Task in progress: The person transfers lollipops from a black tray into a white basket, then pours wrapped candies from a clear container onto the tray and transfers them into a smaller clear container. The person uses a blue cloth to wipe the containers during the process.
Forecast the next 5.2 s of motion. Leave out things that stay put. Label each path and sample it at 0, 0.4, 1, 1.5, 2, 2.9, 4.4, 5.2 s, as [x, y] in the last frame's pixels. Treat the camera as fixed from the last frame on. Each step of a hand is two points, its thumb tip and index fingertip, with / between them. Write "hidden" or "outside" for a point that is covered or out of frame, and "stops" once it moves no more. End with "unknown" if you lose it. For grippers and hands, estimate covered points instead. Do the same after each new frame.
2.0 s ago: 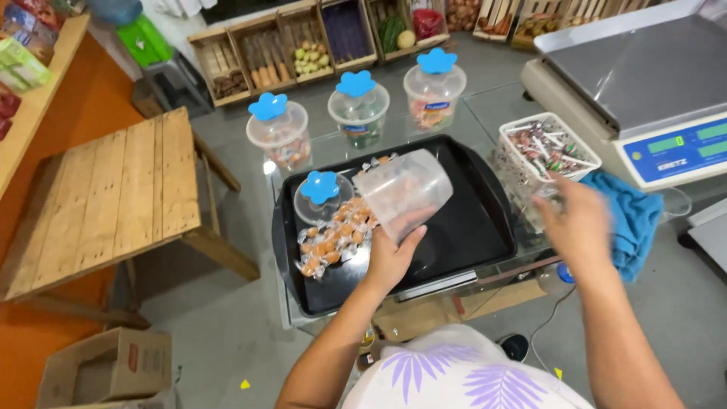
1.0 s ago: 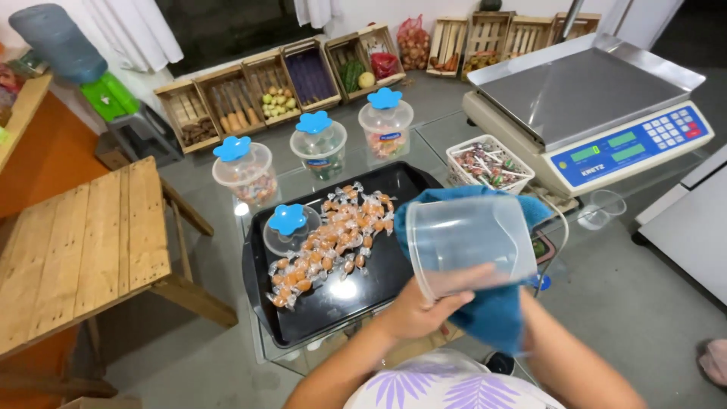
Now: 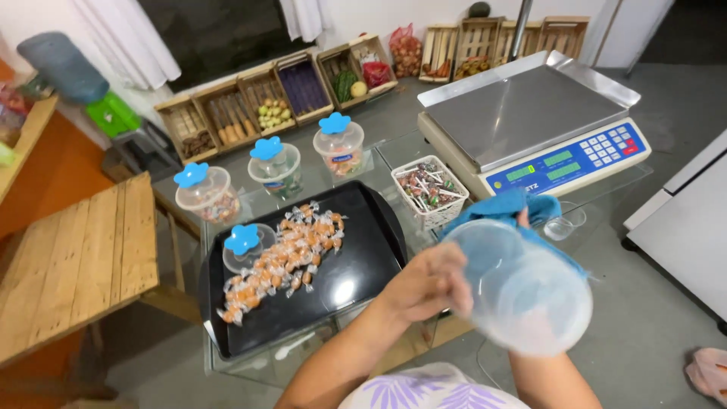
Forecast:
open clear plastic container: [520, 291] [499, 233] [478, 255] [457, 253] [423, 272] [355, 240] stops
blue cloth: [505, 233] [515, 253] [469, 260] [442, 256] [457, 297] [461, 245] stops
left hand: [448, 286]/[463, 260] [453, 241]/[469, 253] [510, 289]/[425, 226] [436, 280]/[405, 241] [432, 313]/[392, 258] [325, 243]/[323, 224] [340, 230]/[345, 223] [356, 240]/[374, 231]
right hand: [532, 235]/[491, 198] [500, 214]/[469, 199] [440, 215]/[428, 206] [435, 234]/[440, 228] [443, 304]/[449, 304] [357, 275]/[401, 217] [346, 266]/[378, 219] [347, 265]/[379, 216]

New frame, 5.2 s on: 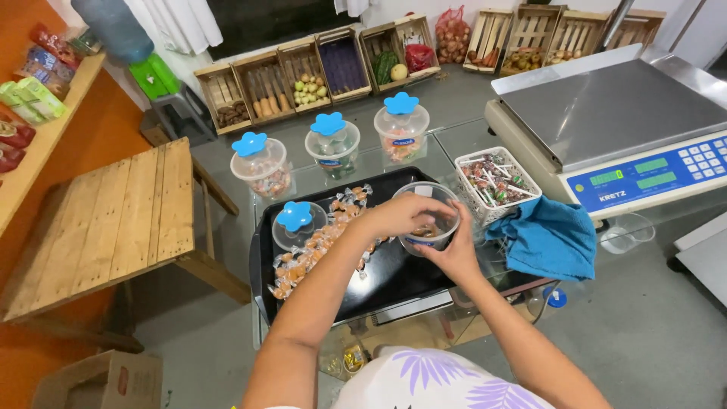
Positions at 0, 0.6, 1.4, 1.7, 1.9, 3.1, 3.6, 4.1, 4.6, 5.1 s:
wrapped orange candy: hidden hidden hidden hidden hidden hidden hidden [384, 238] [384, 238] [400, 183]
left hand: [433, 222]/[453, 216] [402, 211]/[405, 202] [421, 207]/[424, 189] [434, 207]/[434, 195] [424, 194]/[439, 167] [382, 198]/[392, 196] [400, 181]/[404, 165] [377, 223]/[379, 218] [371, 205]/[382, 195] [396, 195]/[394, 170]

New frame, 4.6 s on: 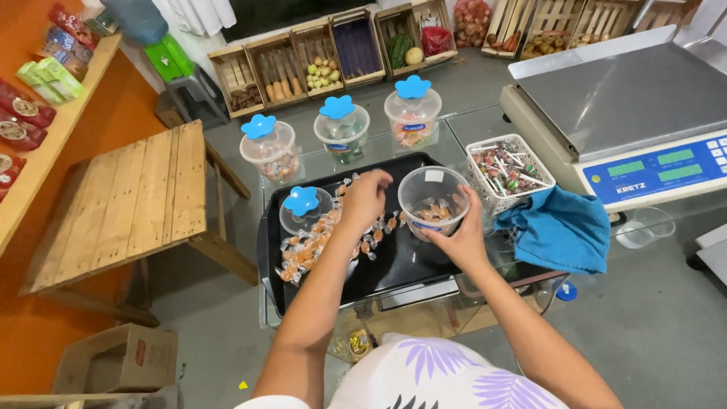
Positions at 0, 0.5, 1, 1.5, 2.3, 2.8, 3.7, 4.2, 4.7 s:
wrapped orange candy: [392, 224] [410, 168] hidden hidden hidden hidden hidden hidden hidden
wrapped orange candy: hidden hidden hidden hidden [392, 164] [412, 171] [423, 178] hidden hidden
left hand: [380, 190]/[391, 180] [406, 180]/[404, 154] [400, 213]/[401, 206] [390, 179]/[398, 165] [389, 171]/[397, 166] [415, 166]/[427, 158] [413, 177]/[421, 181] [380, 189]/[384, 183] [410, 151]/[415, 138]

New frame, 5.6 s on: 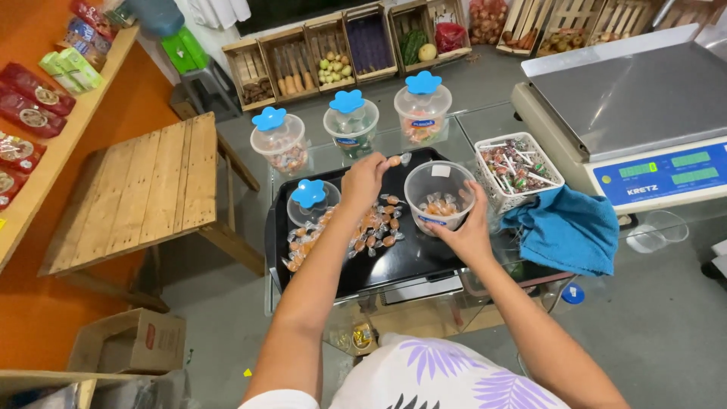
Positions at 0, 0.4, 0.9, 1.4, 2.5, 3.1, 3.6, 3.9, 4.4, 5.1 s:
wrapped orange candy: [394, 161] [405, 162] [440, 156] hidden hidden hidden hidden hidden hidden hidden
wrapped orange candy: hidden hidden hidden hidden hidden hidden [388, 157] [423, 175] hidden hidden
left hand: [389, 162]/[385, 167] [414, 158]/[403, 166] [433, 163]/[445, 148] [435, 165]/[440, 134] [452, 175]/[465, 135] [379, 224]/[386, 192] [389, 159]/[390, 146] [424, 157]/[433, 150] [388, 222]/[403, 210] [400, 168]/[409, 166]

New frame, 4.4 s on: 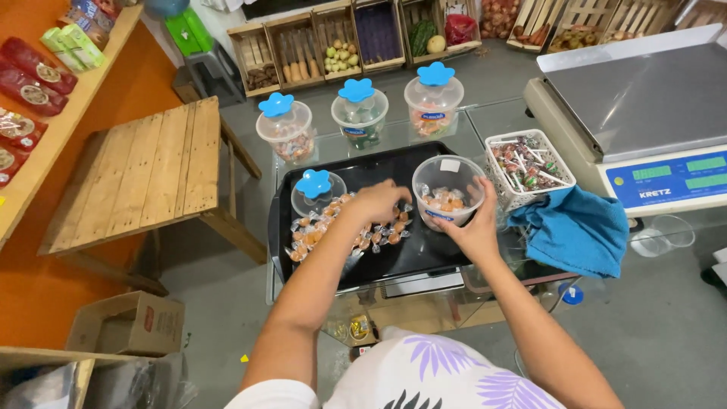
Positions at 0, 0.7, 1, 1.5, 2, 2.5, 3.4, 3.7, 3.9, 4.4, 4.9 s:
wrapped orange candy: hidden [408, 160] [440, 169] hidden hidden hidden hidden hidden hidden hidden hidden
left hand: [393, 217]/[408, 205] [407, 162]/[418, 160] [452, 177]/[455, 139] [406, 157]/[418, 141] [419, 165]/[429, 148] [381, 210]/[386, 206] [453, 160]/[456, 151] [478, 170]/[462, 137] [477, 165]/[462, 138] [387, 210]/[396, 201] [381, 198]/[385, 199]

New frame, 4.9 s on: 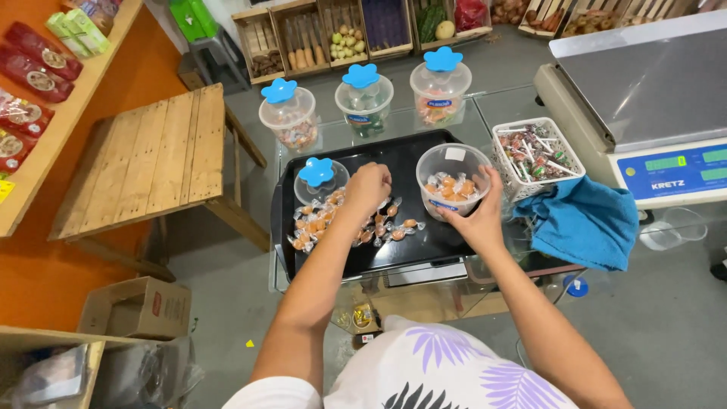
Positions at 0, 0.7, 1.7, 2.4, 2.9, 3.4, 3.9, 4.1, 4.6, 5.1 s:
wrapped orange candy: hidden hidden hidden hidden hidden [394, 199] [433, 169] [437, 178] hidden hidden
left hand: [383, 185]/[386, 187] [392, 200]/[395, 191] [432, 152]/[432, 145] [386, 214]/[378, 186] [412, 231]/[399, 210] [397, 218]/[393, 217] [433, 174]/[429, 157] [440, 178]/[429, 142] [399, 214]/[401, 200] [392, 214]/[392, 198]

